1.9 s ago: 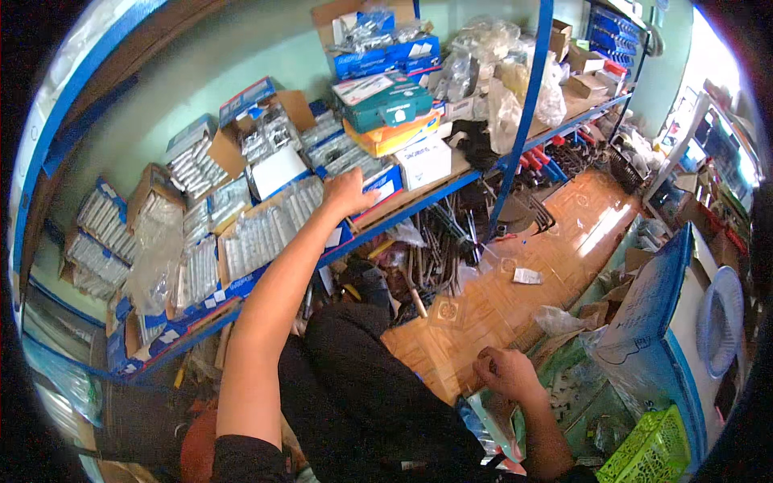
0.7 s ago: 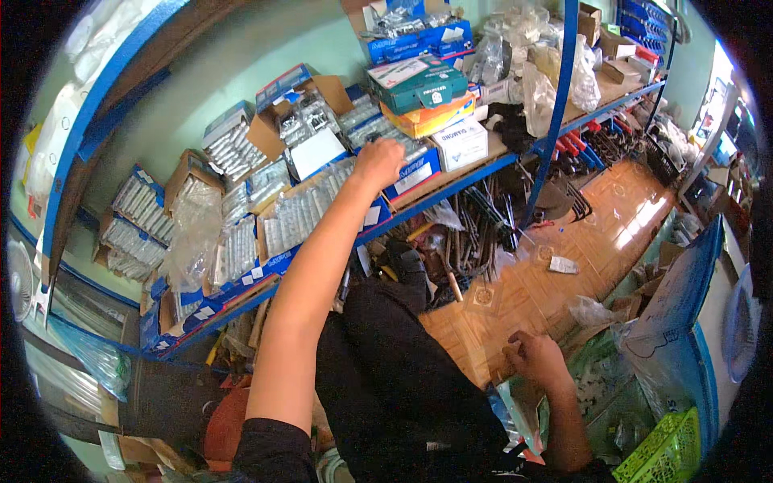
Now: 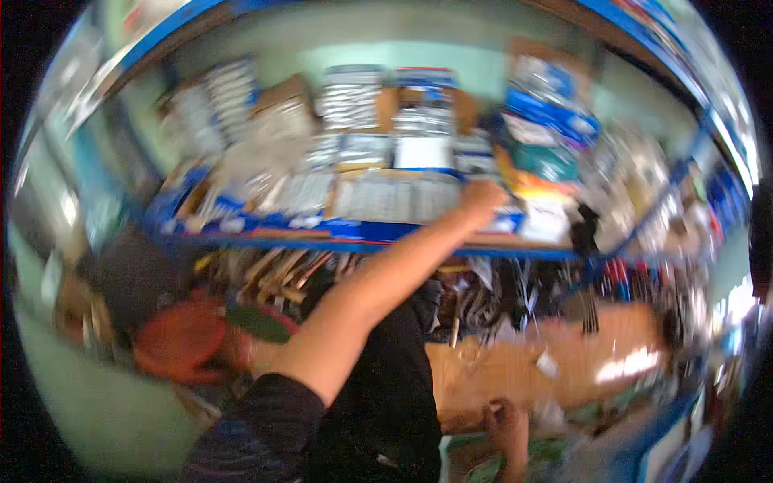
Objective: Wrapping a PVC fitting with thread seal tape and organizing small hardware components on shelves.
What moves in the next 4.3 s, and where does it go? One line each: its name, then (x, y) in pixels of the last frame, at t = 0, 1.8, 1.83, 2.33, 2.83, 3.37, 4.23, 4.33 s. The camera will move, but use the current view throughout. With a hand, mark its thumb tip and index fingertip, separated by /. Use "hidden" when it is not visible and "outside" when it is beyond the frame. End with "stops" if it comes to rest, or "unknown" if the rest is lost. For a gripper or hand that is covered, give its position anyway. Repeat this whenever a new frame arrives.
small blue cardboard box with flip lid: (169, 199) (175, 198) (175, 197) (170, 202) (165, 201) (183, 191) stops
left hand: (492, 205)/(494, 205) (159, 187)/(155, 185) (160, 185)/(158, 182) (172, 211)/(174, 207) (179, 206)/(179, 204) (179, 207)/(175, 202) (167, 213)/(165, 211) (184, 206)/(182, 203)
right hand: (486, 408)/(495, 405) (508, 406)/(510, 396) (510, 408)/(511, 398) (510, 423)/(513, 420) (538, 419)/(543, 419) (532, 429)/(536, 428) (518, 420)/(524, 417) (517, 425)/(523, 423)

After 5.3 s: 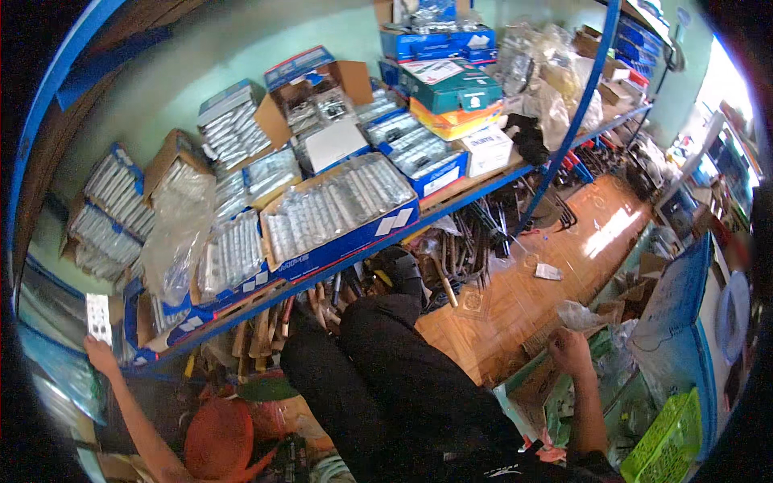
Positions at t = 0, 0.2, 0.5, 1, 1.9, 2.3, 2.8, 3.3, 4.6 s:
white socket plate in clear wrapper: (99, 319) (127, 312) (292, 327) (381, 320) (277, 261) (275, 256) (307, 266) (300, 264) (320, 205)
small pale pink cloth: hidden hidden hidden hidden hidden hidden hidden (340, 202) (302, 239)
left hand: (93, 336)/(88, 333) (135, 339)/(132, 328) (283, 358)/(299, 308) (375, 347)/(369, 299) (244, 253)/(269, 222) (249, 240)/(271, 213) (279, 247)/(298, 226) (270, 245)/(296, 221) (352, 264)/(305, 224)
right hand: (554, 343)/(556, 339) (552, 340)/(555, 335) (535, 344)/(537, 338) (396, 299)/(395, 279) (280, 287)/(255, 244) (252, 266)/(237, 224) (285, 254)/(271, 216) (349, 181)/(343, 173) (345, 208)/(320, 217)

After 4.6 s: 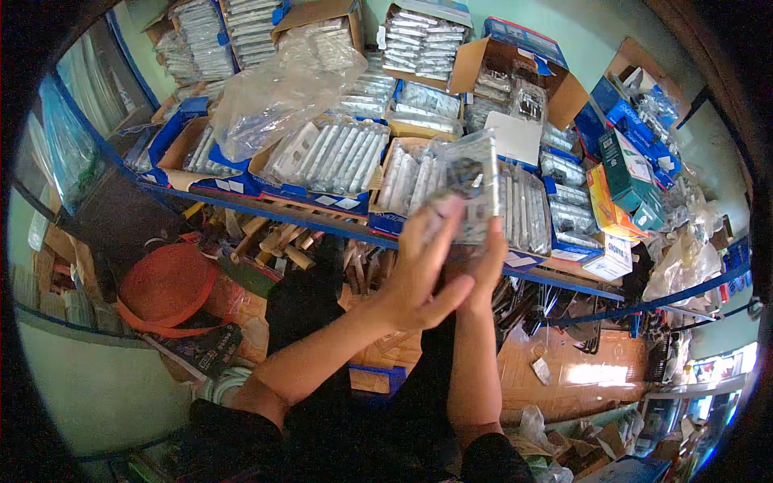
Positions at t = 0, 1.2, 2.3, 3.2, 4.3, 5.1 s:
white socket plate in clear wrapper: (471, 191) (424, 185) (119, 218) (172, 119) (170, 127) (175, 128)
small pale pink cloth: (440, 215) (384, 221) (151, 259) (134, 168) (144, 175) (136, 174)
left hand: (470, 286)/(455, 202) (418, 228)/(379, 174) (109, 215)/(124, 217) (173, 132)/(164, 125) (162, 140)/(159, 134) (170, 147)/(167, 139)
right hand: (497, 218)/(457, 198) (414, 227)/(427, 187) (374, 240)/(373, 210) (395, 273)/(399, 238) (371, 294)/(369, 271) (385, 307)/(377, 277)

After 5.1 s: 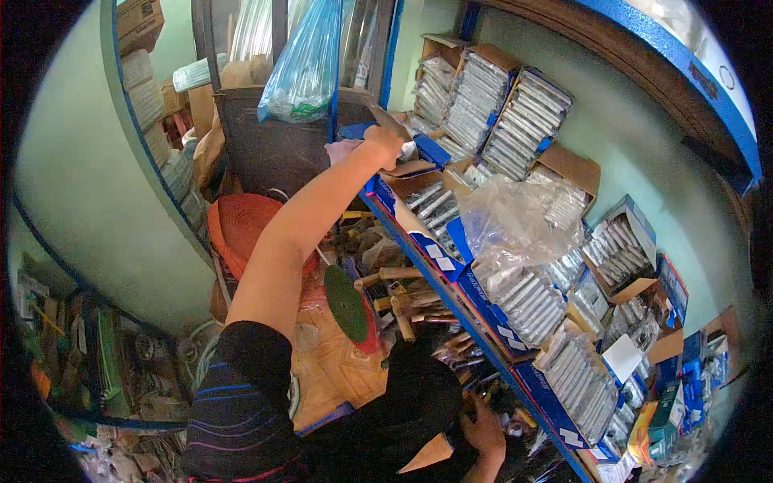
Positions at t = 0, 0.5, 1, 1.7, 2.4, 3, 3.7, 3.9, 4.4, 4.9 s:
small pale pink cloth: (343, 151) (368, 177) hidden hidden hidden (354, 172) (364, 186) (362, 185) (369, 183) (360, 181)
left hand: (390, 162)/(390, 151) (417, 157)/(400, 151) (376, 143)/(375, 139) (377, 152)/(375, 147) (391, 150)/(393, 148) (396, 152)/(385, 147) (391, 159)/(388, 153) (388, 155)/(384, 151) (404, 138)/(381, 144) (406, 142)/(394, 141)

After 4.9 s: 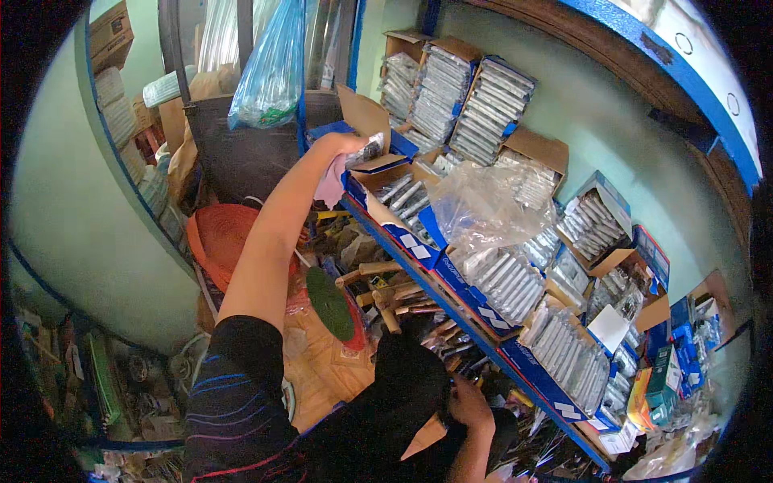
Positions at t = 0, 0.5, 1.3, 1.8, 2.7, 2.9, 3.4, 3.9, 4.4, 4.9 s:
left hand: (373, 139)/(361, 138) (372, 142)/(351, 137) (349, 158)/(349, 148) (349, 157)/(348, 150) (345, 148)/(344, 147) (344, 152)/(344, 147) (345, 149)/(349, 139) (352, 151)/(357, 146) (339, 153)/(352, 144) (348, 160)/(355, 152)

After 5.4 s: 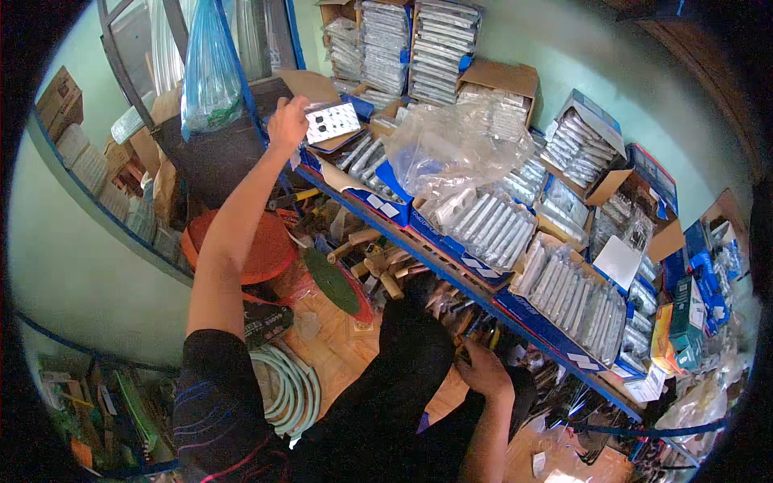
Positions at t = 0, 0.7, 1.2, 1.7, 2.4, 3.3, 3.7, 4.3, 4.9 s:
small blue cardboard box with flip lid: (312, 123) (308, 119) (284, 134) (284, 134) (296, 127) stops
white socket plate in clear wrapper: (332, 122) (335, 123) (335, 123) (335, 123) (322, 109) (330, 114) (327, 118) hidden hidden
white socket plate in clear wrapper: hidden (296, 81) (416, 304) (475, 332) (480, 322) (483, 315) (481, 317) stops
small pale pink cloth: (295, 158) hidden hidden (314, 238) (283, 170) (293, 165) (297, 173) stops
left hand: (301, 116)/(304, 102) (279, 93)/(271, 91) (368, 281)/(364, 271) (346, 179)/(338, 172) (309, 123)/(304, 121) (318, 119)/(312, 119) (315, 130)/(311, 122) (306, 134)/(300, 127) (298, 125)/(293, 125)
right hand: (458, 358)/(462, 339) (458, 358)/(462, 336) (460, 368)/(480, 304) (502, 328)/(500, 316) (507, 319)/(504, 311) (509, 313)/(506, 306) (508, 315)/(504, 310) stops

